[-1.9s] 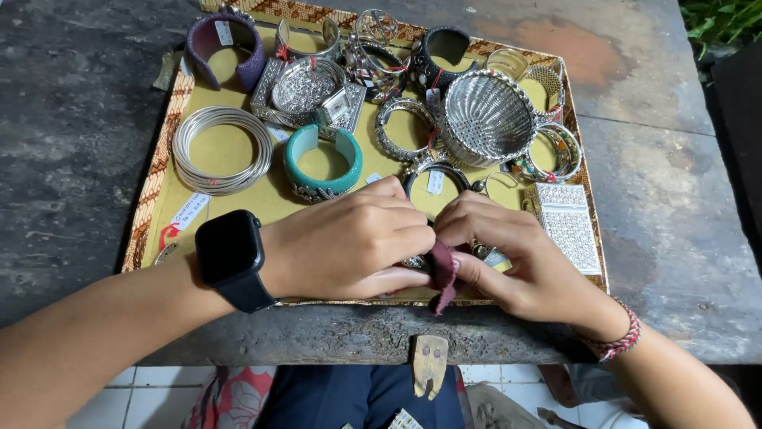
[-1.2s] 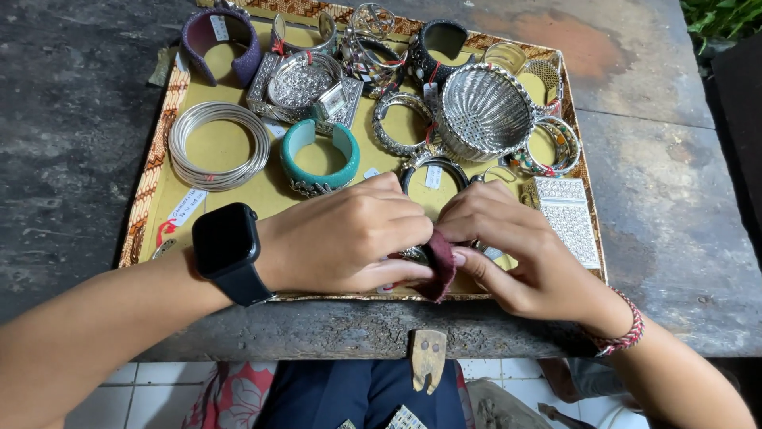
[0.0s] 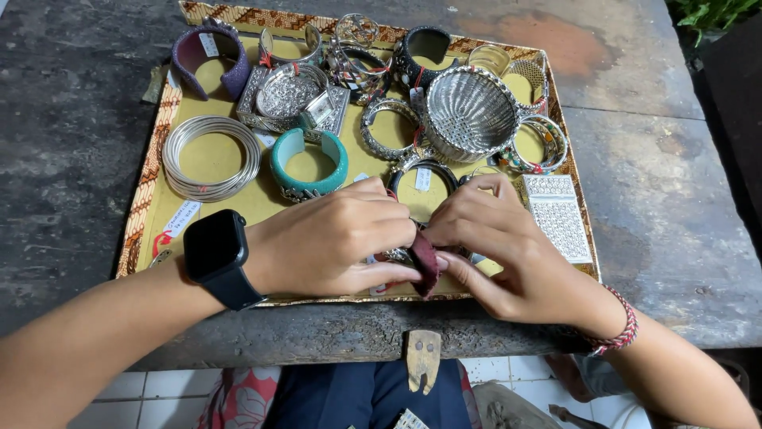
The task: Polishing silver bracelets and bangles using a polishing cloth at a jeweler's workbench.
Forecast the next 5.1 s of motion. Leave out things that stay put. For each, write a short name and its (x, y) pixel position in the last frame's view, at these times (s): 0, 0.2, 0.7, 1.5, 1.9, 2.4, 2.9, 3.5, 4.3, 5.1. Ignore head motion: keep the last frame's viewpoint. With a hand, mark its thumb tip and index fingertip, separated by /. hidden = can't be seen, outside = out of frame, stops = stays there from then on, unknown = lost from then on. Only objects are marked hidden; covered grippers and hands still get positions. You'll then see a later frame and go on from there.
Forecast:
maroon polishing cloth: (425, 262) (424, 266) (423, 265) (436, 301) (439, 296) (437, 257) (432, 260) (430, 255) (434, 272) (438, 282)
dark green bangle with ornate silver ends: (399, 253) (397, 255) (400, 257) hidden hidden (404, 253) (405, 254) (404, 254) (410, 267) (411, 272)
left hand: (421, 282)/(389, 254) (419, 281)/(388, 258) (421, 286)/(392, 257) (411, 298)/(416, 288) (415, 292)/(407, 282) (415, 278)/(406, 250) (414, 273)/(403, 251) (415, 272)/(398, 250) (419, 284)/(399, 259) (416, 284)/(398, 265)
right hand: (438, 258)/(424, 256) (434, 260)/(428, 255) (436, 264)/(429, 261) (438, 289)/(442, 298) (434, 285)/(436, 292) (443, 263)/(453, 251) (438, 263)/(430, 247) (438, 260)/(433, 245) (438, 267)/(436, 269) (436, 268)/(441, 281)

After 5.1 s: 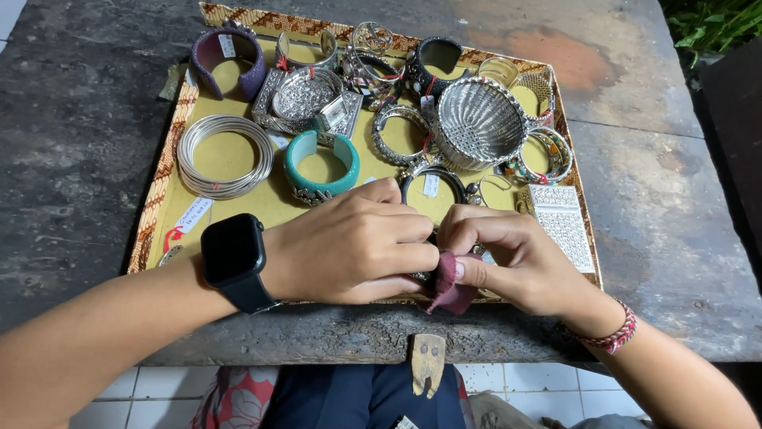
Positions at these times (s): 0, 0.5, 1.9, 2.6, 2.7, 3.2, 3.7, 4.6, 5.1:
maroon polishing cloth: (449, 284) (449, 282) (446, 257) (447, 253) (447, 257) (448, 253) (445, 264) (499, 196) (488, 193)
dark green bangle with ornate silver ends: (421, 273) (420, 269) (418, 252) (418, 248) (419, 251) (418, 247) (421, 263) (434, 243) (436, 248)
left hand: (426, 286)/(409, 265) (420, 285)/(416, 262) (429, 274)/(408, 251) (432, 272)/(415, 243) (431, 276)/(413, 248) (432, 272)/(415, 243) (416, 274)/(413, 258) (424, 272)/(417, 245) (428, 276)/(421, 247)
right hand: (448, 269)/(451, 283) (446, 265)/(452, 279) (457, 255)/(443, 250) (456, 249)/(444, 241) (457, 255)/(439, 253) (455, 251)/(446, 241) (449, 258)/(445, 260) (554, 150)/(495, 164) (497, 198)/(480, 159)

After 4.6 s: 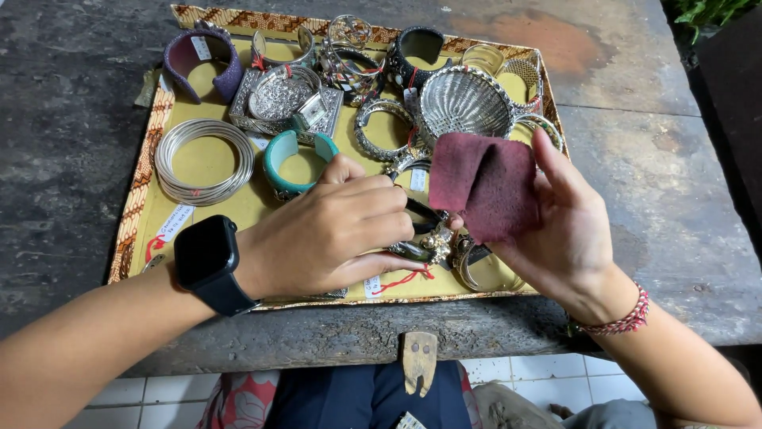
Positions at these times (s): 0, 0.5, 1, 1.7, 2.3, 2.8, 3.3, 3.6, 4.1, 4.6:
maroon polishing cloth: (485, 186) (472, 184) (445, 213) (466, 192) (447, 244) (436, 245) (436, 254) (442, 245) stops
dark green bangle with ornate silver ends: (419, 238) (420, 243) (415, 230) (419, 235) (399, 225) (396, 235) (397, 241) (394, 230) (396, 228) (390, 225)
left hand: (410, 268)/(401, 241) (414, 272)/(405, 243) (419, 253)/(401, 222) (418, 269)/(398, 240) (414, 246)/(393, 223) (412, 258)/(387, 234) (414, 264)/(390, 243) (405, 252)/(394, 229) (410, 255)/(395, 231) (412, 253)/(404, 230)
right hand: (538, 136)/(479, 154) (481, 188)/(462, 149) (468, 212)/(442, 205) (467, 187)/(494, 199) (471, 206)/(460, 200) (446, 238)/(438, 226) (449, 243)/(439, 235) (456, 234)/(430, 230) (452, 234)/(452, 227) (454, 235)/(429, 228)

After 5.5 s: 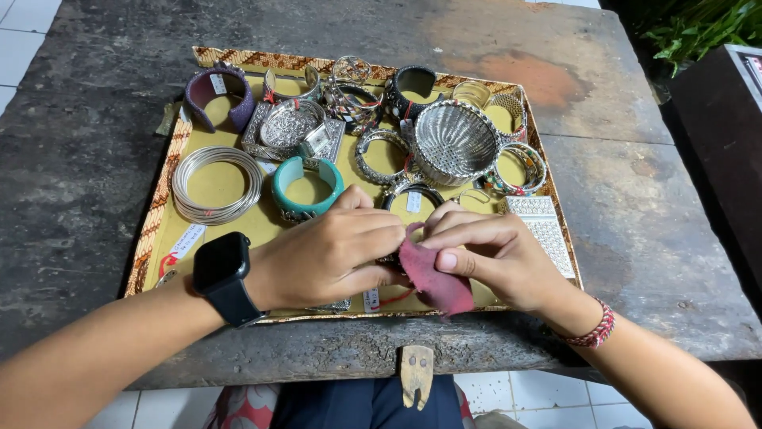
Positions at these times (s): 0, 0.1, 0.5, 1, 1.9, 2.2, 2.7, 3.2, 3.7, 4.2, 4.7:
maroon polishing cloth: (433, 278) (430, 255) (433, 255) (418, 216) (419, 243) (424, 239) (429, 276) (431, 237) (416, 234) (438, 189) (421, 198)
dark green bangle with ornate silver ends: (389, 259) (387, 248) (387, 237) (375, 194) (380, 232) (381, 224) (387, 259) (390, 234) (382, 242) (401, 237) (392, 243)
left hand: (400, 272)/(383, 260) (407, 276)/(389, 251) (400, 264)/(391, 238) (381, 210)/(365, 198) (392, 254)/(378, 233) (381, 239)/(373, 224) (401, 281)/(385, 257) (386, 245)/(388, 241) (392, 255)/(364, 267) (383, 249)/(388, 245) (387, 251)/(378, 251)
right hand: (440, 263)/(420, 251) (446, 258)/(425, 248) (440, 246)/(422, 245) (420, 195)/(401, 194) (421, 226)/(415, 225) (425, 222)/(417, 215) (422, 252)/(424, 251) (420, 255)/(444, 226) (425, 255)/(432, 247) (475, 159)/(470, 179) (435, 198)/(409, 175)

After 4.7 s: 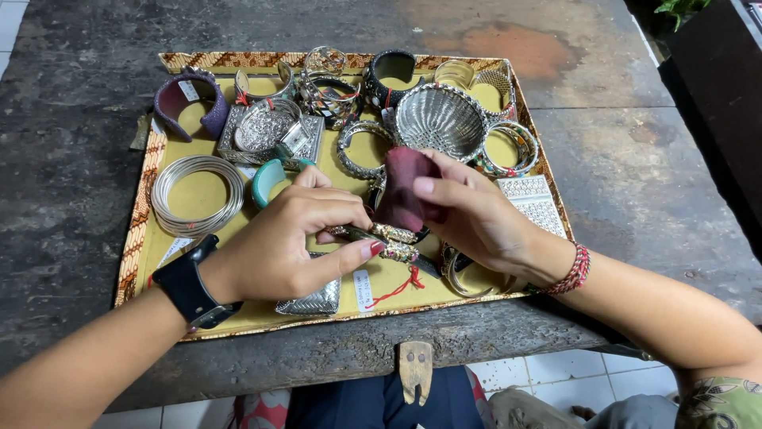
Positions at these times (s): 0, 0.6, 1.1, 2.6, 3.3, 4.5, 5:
maroon polishing cloth: (404, 188) (409, 220) (390, 236) (408, 238) (388, 210) (382, 217) (394, 251)
dark green bangle with ornate silver ends: (377, 238) (375, 236) (369, 251) (382, 245) (371, 234) (357, 234) (374, 255)
left hand: (372, 247)/(364, 248) (378, 255)/(360, 244) (391, 278)/(394, 254) (403, 284)/(378, 262) (394, 261)/(377, 236) (389, 253)/(353, 241) (387, 284)/(366, 262)
right hand: (417, 188)/(391, 165) (436, 178)/(403, 222) (402, 250)/(395, 247) (405, 233)/(409, 242) (405, 230)/(402, 218) (395, 240)/(383, 229) (402, 256)/(398, 260)

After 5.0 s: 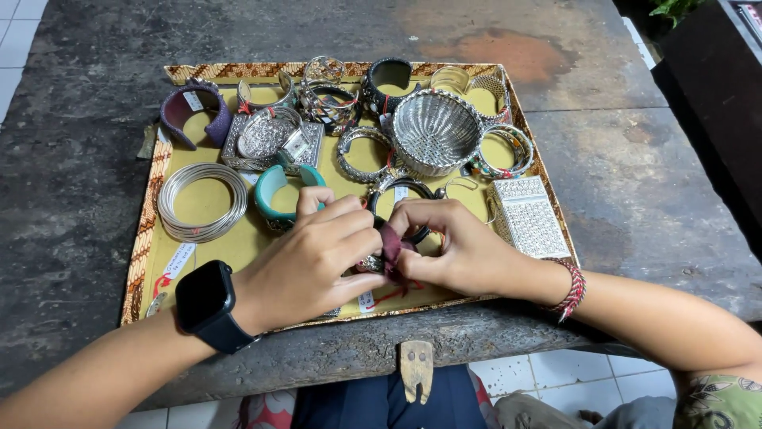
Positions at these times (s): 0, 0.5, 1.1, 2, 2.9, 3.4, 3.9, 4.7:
maroon polishing cloth: (392, 251) (398, 255) (392, 235) (391, 236) (394, 218) (410, 254) (401, 240) (399, 221)
dark green bangle with ornate silver ends: (373, 256) (375, 263) (363, 244) (364, 243) (364, 224) (377, 253) (368, 241) (366, 233)
left hand: (386, 284)/(364, 263) (403, 287)/(371, 265) (396, 269)/(354, 245) (393, 275)/(375, 247) (381, 238)/(357, 223) (396, 281)/(360, 254) (387, 268)/(358, 240) (382, 258)/(350, 234)
right hand: (399, 257)/(395, 260) (388, 241)/(403, 265) (403, 247)/(392, 248) (412, 252)/(388, 241) (403, 231)/(393, 214) (403, 235)/(416, 255) (404, 241)/(414, 251) (402, 238)/(407, 244)

